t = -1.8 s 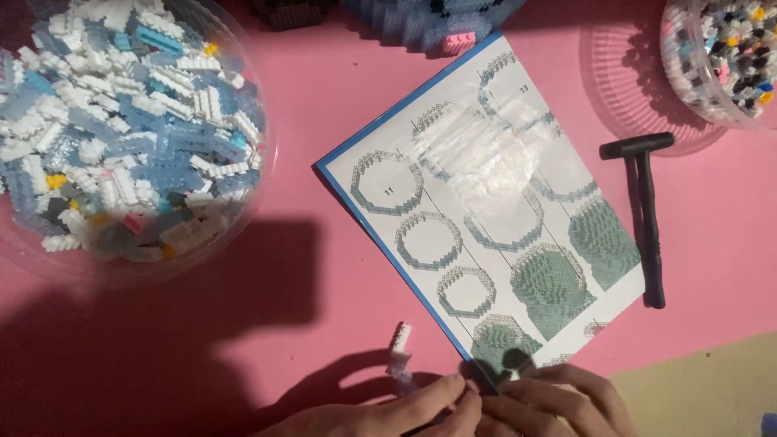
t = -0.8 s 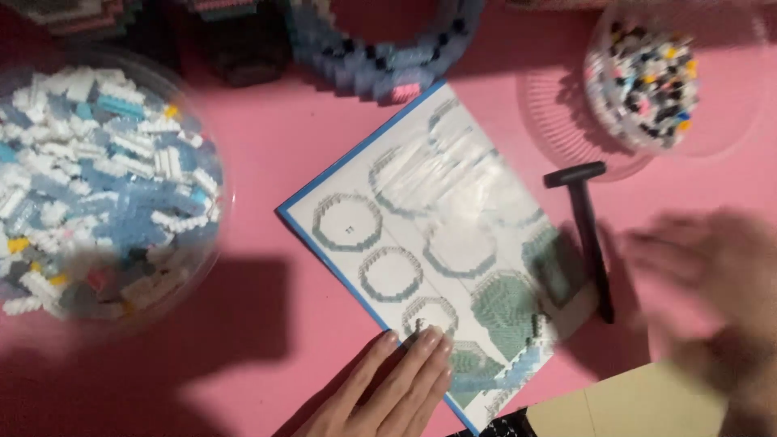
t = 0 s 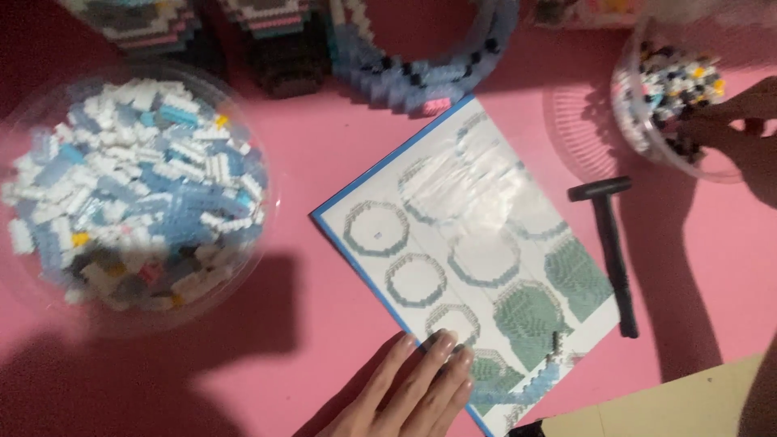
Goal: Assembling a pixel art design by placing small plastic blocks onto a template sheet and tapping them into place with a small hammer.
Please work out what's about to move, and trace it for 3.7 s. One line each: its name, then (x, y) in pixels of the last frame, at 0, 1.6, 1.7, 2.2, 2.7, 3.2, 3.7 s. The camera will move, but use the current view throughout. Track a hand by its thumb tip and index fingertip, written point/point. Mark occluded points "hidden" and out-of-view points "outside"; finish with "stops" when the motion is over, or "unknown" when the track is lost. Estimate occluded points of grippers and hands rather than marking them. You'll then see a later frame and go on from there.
small white block: hidden hidden hidden (472, 343) (465, 345) (447, 348) (445, 349)
left hand: (447, 406)/(475, 373) (445, 424)/(470, 375) (448, 431)/(472, 378) (445, 412)/(466, 380) (450, 426)/(461, 375) (451, 435)/(458, 376) (452, 435)/(458, 374)
right hand: (682, 119)/(685, 120) (614, 322)/(629, 305) (492, 370)/(510, 352) (464, 363)/(482, 339) (471, 355)/(469, 340) (461, 353)/(449, 338) (459, 354)/(450, 342)

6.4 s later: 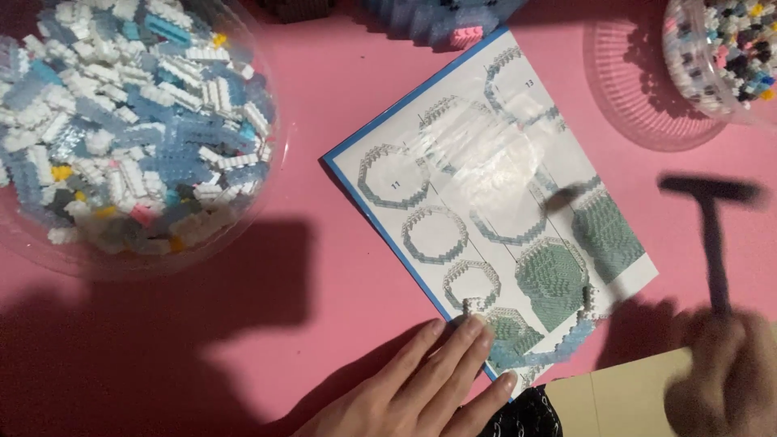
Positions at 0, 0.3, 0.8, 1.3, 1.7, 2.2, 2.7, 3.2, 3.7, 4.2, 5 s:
small black hammer: (714, 249) (665, 191) (657, 197) (663, 184) stops
small white block: hidden hidden hidden hidden hidden hidden hidden (445, 195) (528, 273) (506, 280) (487, 282)
left hand: (475, 413)/(511, 372) (474, 377)/(516, 367) (469, 352)/(523, 356) (463, 372)/(484, 358) (450, 365)/(467, 343) (438, 355)/(467, 343) (459, 373)/(487, 351) (471, 387)/(494, 368) (472, 377)/(510, 356) (502, 384)/(510, 343) (505, 378)/(511, 337)
right hand: (709, 355)/(684, 357) (686, 256)/(686, 269) (695, 247)/(706, 255) (440, 240)/(453, 228) (140, 118)/(103, 79) (149, 66)/(129, 41) (169, 67)/(212, 101) (456, 193)/(486, 192) (545, 308)/(549, 262) (519, 295)/(515, 270) (508, 289)/(491, 277)

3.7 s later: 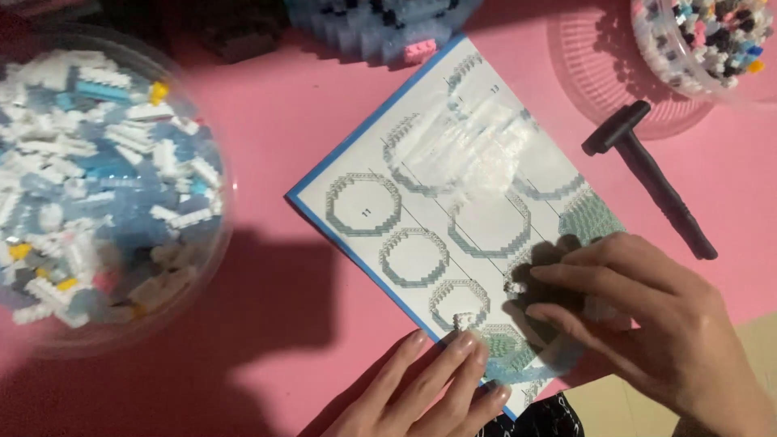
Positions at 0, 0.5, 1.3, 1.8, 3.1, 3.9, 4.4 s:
small white block: (515, 288) (492, 298) (470, 305) (468, 307) (466, 309) stops
left hand: (470, 399)/(502, 380) (503, 402)/(501, 365) (504, 397)/(502, 358) (502, 400)/(501, 360) (500, 391)/(481, 355) (500, 392)/(497, 355) (494, 396)/(499, 363)
right hand: (536, 323)/(535, 274) (507, 313)/(500, 287) (491, 311)/(473, 299) (487, 313)/(476, 302) (495, 306)/(482, 302) (476, 319)/(470, 298) (481, 320)/(474, 302)

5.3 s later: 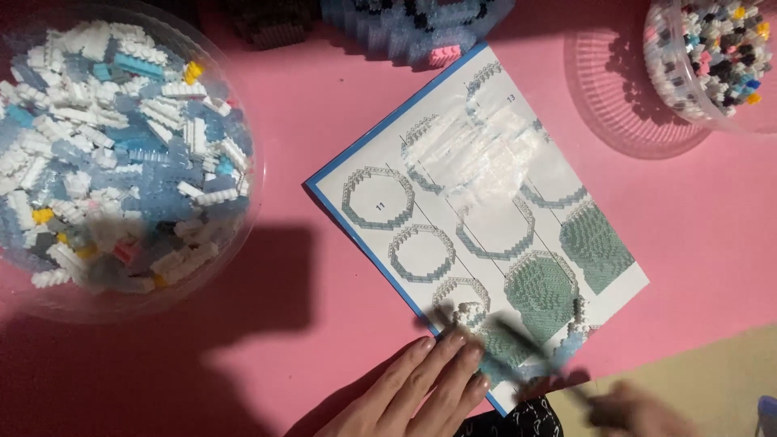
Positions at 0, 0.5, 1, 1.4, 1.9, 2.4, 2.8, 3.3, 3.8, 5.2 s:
small black hammer: (561, 382) (547, 379) (570, 379) (591, 380) (662, 188) (656, 193) (660, 189) (666, 195) stops
left hand: (473, 411)/(489, 371) (495, 405)/(492, 373) (466, 404)/(499, 384) (468, 399)/(500, 381) (464, 381)/(506, 381) (478, 379)/(512, 374) (509, 393)/(474, 356) (440, 390)/(473, 390) (470, 417)/(481, 382) (477, 435)/(433, 401)
right hand: (610, 427)/(609, 419) (589, 411)/(591, 424) unknown

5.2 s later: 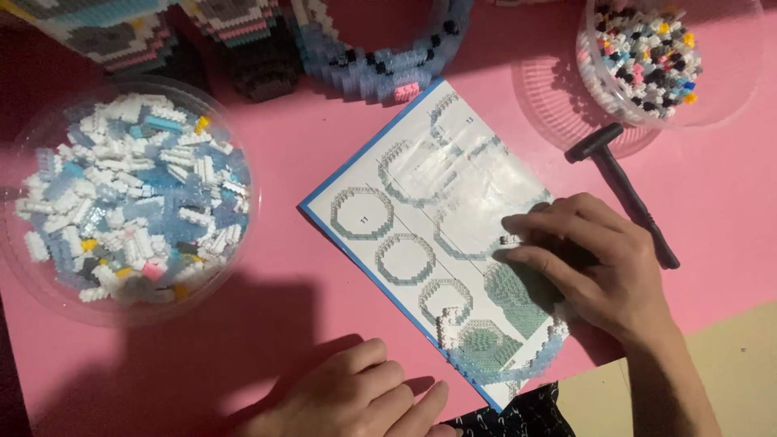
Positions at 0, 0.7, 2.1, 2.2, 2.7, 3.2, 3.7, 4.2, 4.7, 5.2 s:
small white block: (510, 240) (509, 242) (592, 262) (591, 266) (653, 264) (679, 261) (658, 256) (656, 254) (641, 255) (618, 251)
left hand: (464, 419)/(425, 393) (459, 398)/(450, 359) (427, 364)/(442, 369) (420, 362)/(442, 363) (433, 364)/(447, 354) (452, 373)/(434, 352) (479, 399)/(457, 350) (474, 400)/(457, 348) (472, 397)/(456, 339) (470, 383)/(441, 318)
right hand: (520, 250)/(513, 224) (518, 256)/(515, 233) (597, 264)/(613, 259) (602, 263)/(611, 260) (646, 271)/(654, 266) (674, 255)/(663, 273) (660, 265)/(648, 265) (665, 262)/(643, 249) (624, 263)/(639, 261) (623, 251)/(613, 271)

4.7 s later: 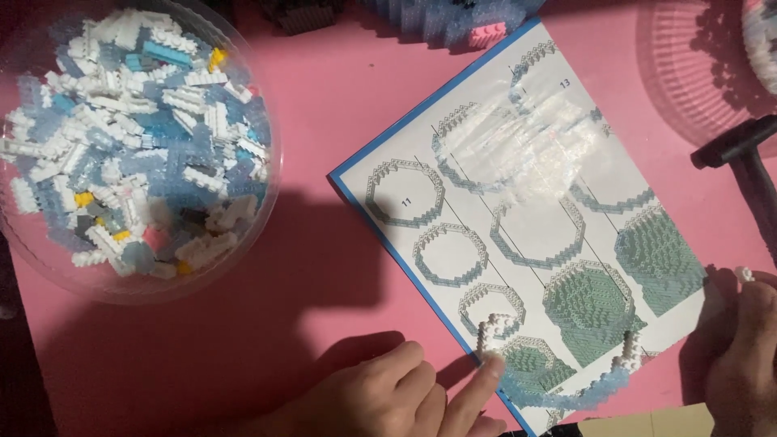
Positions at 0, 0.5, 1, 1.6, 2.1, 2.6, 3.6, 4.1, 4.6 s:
small white block: (743, 274) (722, 270) (722, 268) (712, 272) (694, 296) (533, 321) (527, 316) (526, 315) hidden
left hand: (507, 426)/(497, 353) (506, 408)/(482, 325) (508, 405)/(494, 332) (504, 392)/(501, 325) (507, 393)/(507, 337) (502, 399)/(497, 339) (487, 366)/(465, 305) (489, 358)/(474, 295) (472, 428)/(484, 410)
right hand: (716, 281)/(738, 282) (730, 272)/(707, 293) (731, 272)/(714, 285) (718, 280)/(706, 284) (704, 305)/(695, 304) (539, 339)/(554, 298) (543, 328)/(542, 305) (544, 330)/(541, 305) (511, 380)/(503, 398)

